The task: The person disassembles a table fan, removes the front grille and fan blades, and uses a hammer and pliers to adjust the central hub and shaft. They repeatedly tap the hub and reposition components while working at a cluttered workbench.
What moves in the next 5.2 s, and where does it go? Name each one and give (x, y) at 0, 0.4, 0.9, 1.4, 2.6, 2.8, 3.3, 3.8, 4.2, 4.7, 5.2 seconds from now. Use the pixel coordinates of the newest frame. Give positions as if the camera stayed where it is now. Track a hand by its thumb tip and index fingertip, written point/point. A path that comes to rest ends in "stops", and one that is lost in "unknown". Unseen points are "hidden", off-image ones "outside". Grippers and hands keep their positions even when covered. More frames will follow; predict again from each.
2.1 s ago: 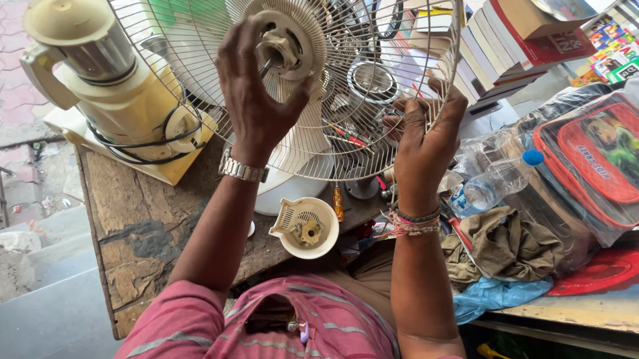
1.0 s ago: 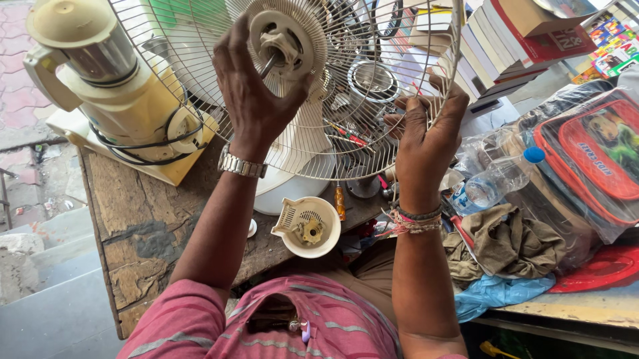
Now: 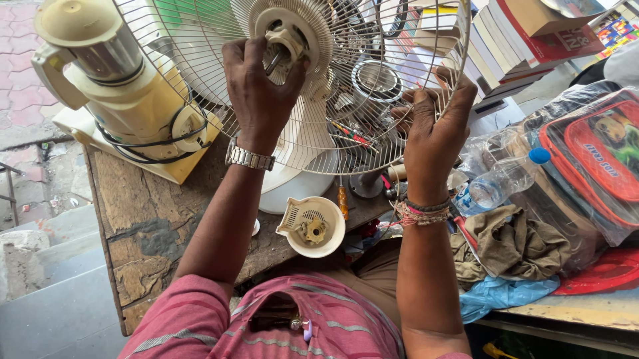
left hand: (302, 59)/(265, 36) (305, 63)/(251, 23) (286, 67)/(271, 20) (304, 68)/(267, 40) (305, 56)/(271, 25) (304, 69)/(256, 30) (308, 61)/(269, 39) (298, 64)/(269, 24) (296, 64)/(270, 29) (298, 66)/(261, 29) (297, 63)/(273, 28)

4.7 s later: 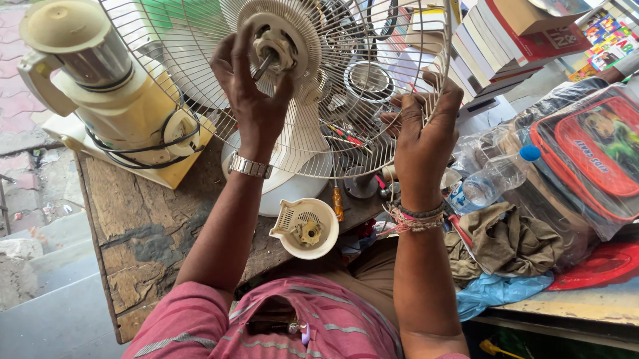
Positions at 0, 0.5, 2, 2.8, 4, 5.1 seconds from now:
left hand: (288, 69)/(250, 33) (288, 66)/(262, 32) (292, 43)/(267, 51) (285, 69)/(271, 36) (292, 69)/(263, 63) (286, 69)/(267, 30)
right hand: (409, 94)/(426, 75) (409, 93)/(426, 74) (413, 92)/(429, 74) (410, 92)/(426, 72) (362, 153)/(381, 121) (374, 154)/(376, 124)

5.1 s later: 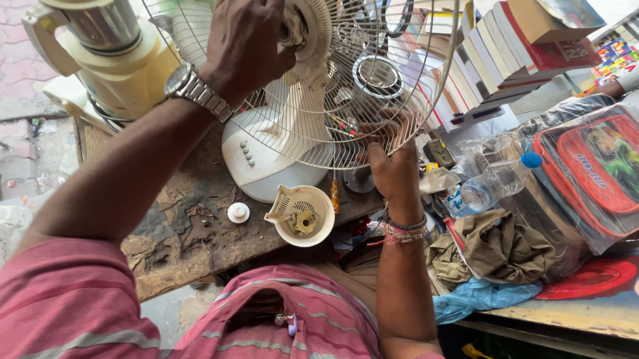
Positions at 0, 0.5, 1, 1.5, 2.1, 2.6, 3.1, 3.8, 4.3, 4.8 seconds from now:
white table fan with wire grille: (307, 85) (305, 88) (303, 87) (308, 94) (308, 94) (308, 94) (308, 94) (308, 94) (311, 96) (307, 108)
cream plastic hub lock nut: (290, 28) (301, 45) stops
cream plastic strainer cup: (303, 215) (303, 215) (303, 215) (303, 215) (308, 216) (241, 189) (209, 164) (215, 164) (203, 164) (203, 164)
orange-handled screwdriver: (334, 192) (334, 192) (334, 192) (334, 192) (334, 192) (334, 192) (334, 192) (343, 192) (347, 192) (366, 218)
left hand: (294, 51)/(278, 10) (265, 52)/(251, 60) (258, 39)/(259, 73) (269, 88)/(241, 57) (286, 198)/(276, 205) (210, 188)/(208, 173) (194, 169)/(176, 157) (226, 161)/(217, 151) (320, 163)/(294, 133) (308, 135)/(292, 111)
right hand: (375, 144)/(380, 114) (353, 154)/(366, 134) (350, 155)/(364, 136) (340, 219)/(355, 199) (319, 250)/(327, 216) (268, 220)/(266, 207) (283, 204)/(286, 183) (328, 178)/(337, 158) (344, 204)/(347, 187) (362, 236)/(363, 224)

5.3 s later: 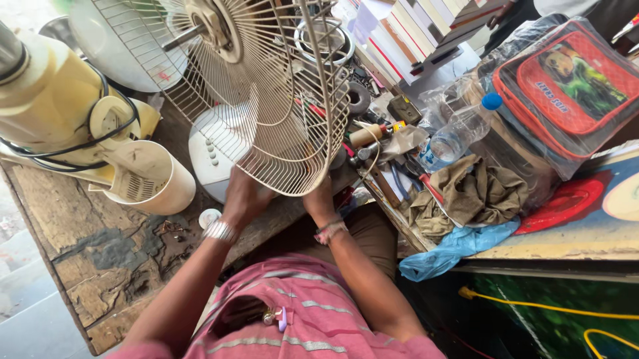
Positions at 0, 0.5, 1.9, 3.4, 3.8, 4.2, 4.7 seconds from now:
white table fan with wire grille: (265, 95) (255, 97) (268, 88) (266, 82) (266, 78) (259, 82) (263, 84)
left hand: (275, 185)/(265, 157) (217, 47)/(182, 10) (235, 42)/(215, 18) (226, 25)/(225, 49) (228, 18)/(226, 36) (229, 21)/(220, 28) (224, 56)/(186, 17)
right hand: (300, 174)/(303, 158) (297, 202)/(353, 115) (316, 177)/(326, 124) (301, 182)/(319, 120) (306, 177)/(322, 123) (307, 181)/(316, 131) (294, 205)/(346, 128)

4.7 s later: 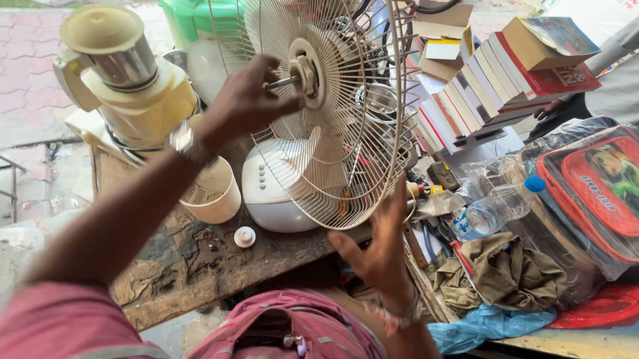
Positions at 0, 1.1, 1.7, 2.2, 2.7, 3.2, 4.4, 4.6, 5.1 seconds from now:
white table fan with wire grille: (321, 128) (319, 130) (321, 150) stops
cream plastic hub lock nut: (304, 77) (303, 90) (303, 90) hidden hidden hidden hidden hidden hidden
small metal screw: hidden hidden hidden (210, 240) (210, 240) (210, 240) hidden hidden (200, 268)
left hand: (301, 102)/(279, 69) (255, 69)/(269, 123) (244, 230)/(236, 224) (197, 255)/(194, 255) (199, 264)/(213, 255) (183, 235)/(171, 251) (220, 252)/(210, 236) (216, 251)/(209, 247) (197, 272)/(191, 270)
right hand: (334, 235)/(393, 177) (351, 284)/(353, 271) (349, 282)/(348, 270) (349, 279)/(349, 268) (346, 270)/(347, 260) stops

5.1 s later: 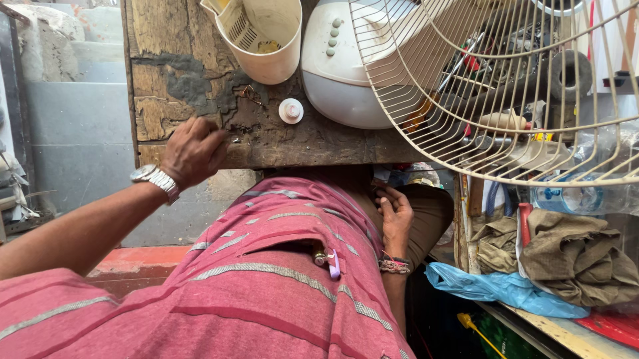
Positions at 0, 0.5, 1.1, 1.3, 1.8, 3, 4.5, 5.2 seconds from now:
small metal screw: (235, 140) hidden hidden hidden hidden hidden hidden (432, 127)
left hand: (229, 142)/(223, 137) (237, 138)/(241, 131) (242, 137)/(252, 130) (273, 123)/(277, 105) (262, 94)/(264, 83) (280, 71)/(253, 43) (271, 107)/(270, 101) (391, 120)/(389, 125)
right hand: (383, 197)/(387, 187) (383, 197)/(387, 187) (384, 198)/(388, 188) (384, 198)/(387, 188) (384, 199)/(388, 189) (385, 197)/(389, 188) (372, 208)/(376, 196) (416, 135)/(423, 104)

